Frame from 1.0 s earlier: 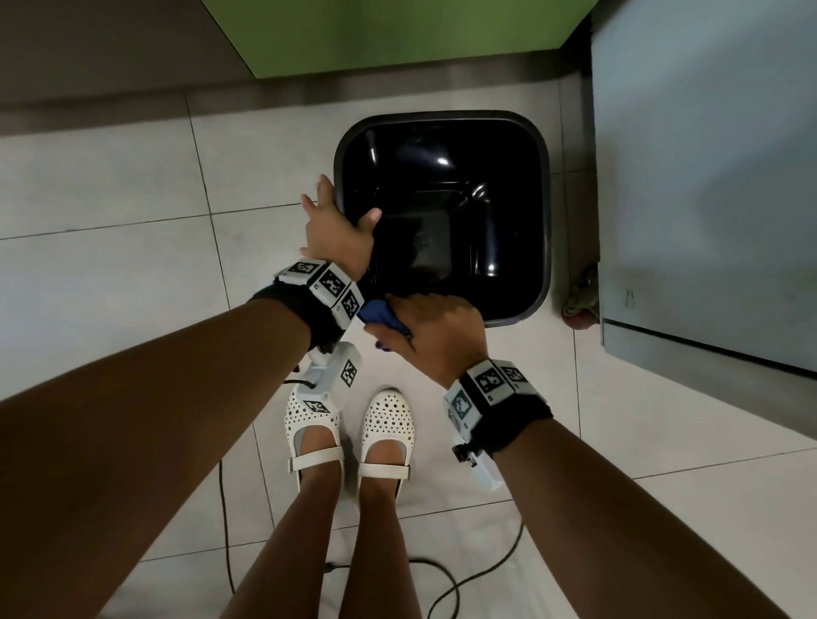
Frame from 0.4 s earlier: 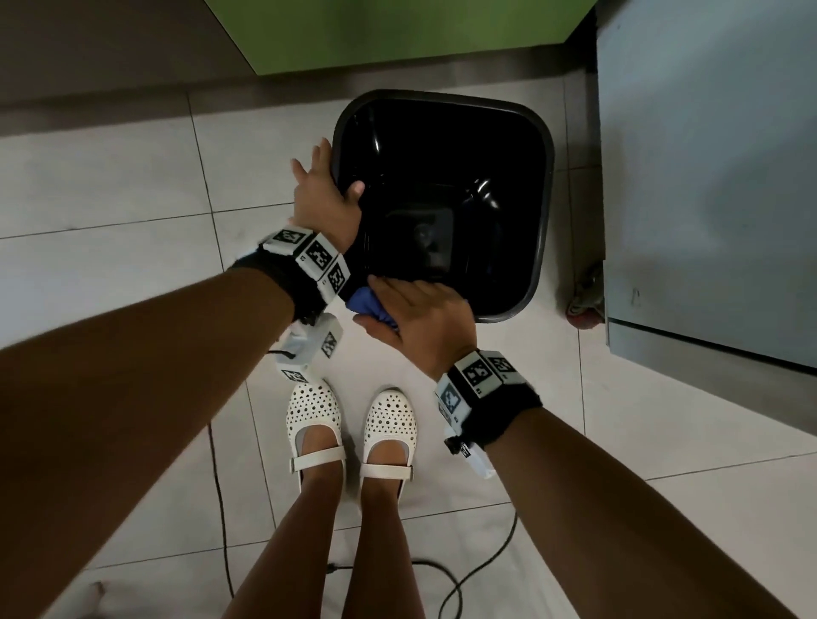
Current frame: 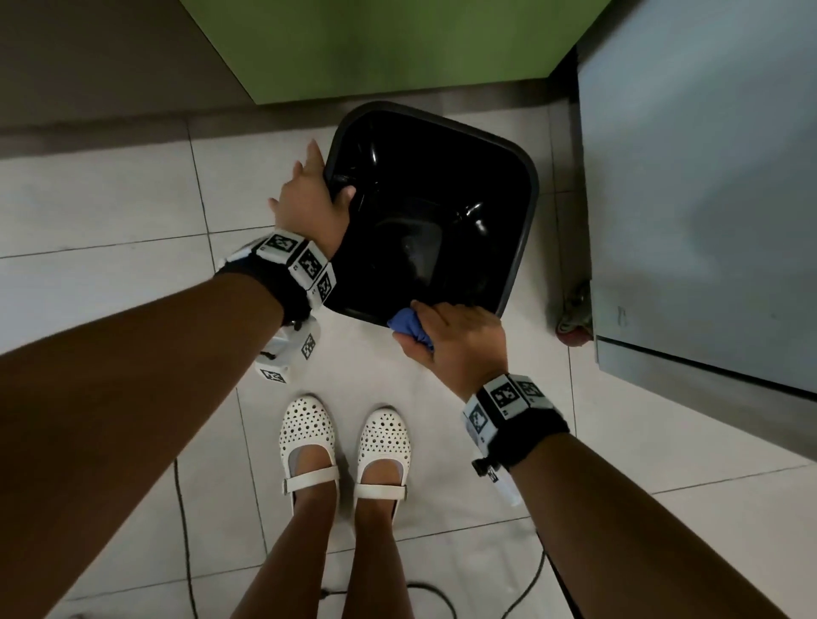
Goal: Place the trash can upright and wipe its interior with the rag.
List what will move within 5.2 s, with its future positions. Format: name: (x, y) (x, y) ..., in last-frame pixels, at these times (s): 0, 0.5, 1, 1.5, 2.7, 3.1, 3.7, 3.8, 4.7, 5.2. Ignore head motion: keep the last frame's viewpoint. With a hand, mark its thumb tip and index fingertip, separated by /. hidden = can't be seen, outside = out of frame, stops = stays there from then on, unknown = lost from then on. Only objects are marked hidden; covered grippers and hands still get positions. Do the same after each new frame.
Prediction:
black plastic trash can: (428, 217) (409, 210) (428, 184) (430, 178) (440, 186) (438, 187) (442, 175) (443, 175) (438, 169) (428, 168)
blue rag: (412, 325) (368, 316) (372, 272) (398, 291) (373, 269) (405, 310) (367, 276) (372, 281) (360, 274) (418, 275)
left hand: (350, 186)/(312, 140) (308, 199)/(293, 195) (327, 175)/(310, 138) (339, 146)/(303, 113) (347, 121)/(334, 141) (363, 120)/(347, 139) (335, 133)/(327, 135) (336, 131)/(325, 130) (329, 113)/(316, 109) (335, 85)/(324, 79)
right hand: (395, 329)/(416, 308) (355, 317)/(377, 298) (355, 269)/(382, 277) (383, 290)/(404, 283) (357, 268)/(383, 281) (391, 307)/(411, 299) (372, 251)/(379, 238) (379, 255)/(385, 236) (344, 271)/(364, 255) (405, 274)/(421, 253)

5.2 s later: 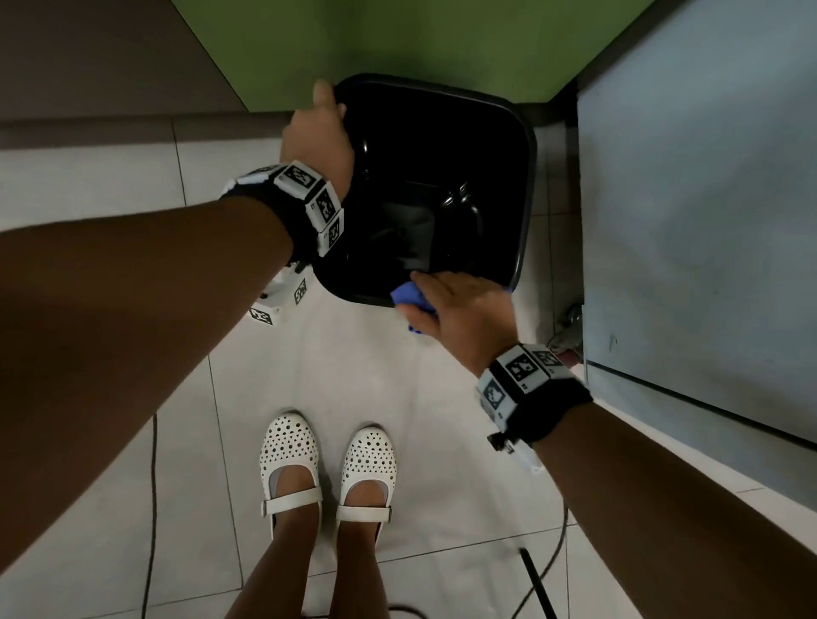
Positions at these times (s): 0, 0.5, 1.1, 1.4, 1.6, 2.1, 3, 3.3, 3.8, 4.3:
black plastic trash can: (428, 191) (433, 199) (422, 209) (426, 203) (423, 205) (438, 215) (402, 208) (405, 219) (402, 227) (421, 203)
blue rag: (414, 300) (421, 309) (357, 303) (413, 329) (396, 328) (425, 341) (482, 249) (493, 231) (446, 239) (546, 250)
left hand: (334, 101)/(322, 93) (341, 104)/(327, 98) (317, 159)/(305, 172) (337, 153)/(315, 162) (317, 167)/(306, 171) (334, 160)/(316, 181) (285, 208)/(280, 235) (295, 238)/(295, 259) (315, 274)/(275, 261) (316, 414)/(316, 426)
right hand: (401, 300)/(417, 276) (403, 312)/(417, 278) (345, 303)/(366, 294) (403, 337)/(416, 308) (382, 343)/(399, 325) (420, 355)/(419, 324) (499, 286)/(467, 275) (504, 236)/(464, 218) (445, 237)/(438, 222) (710, 151)/(505, 170)

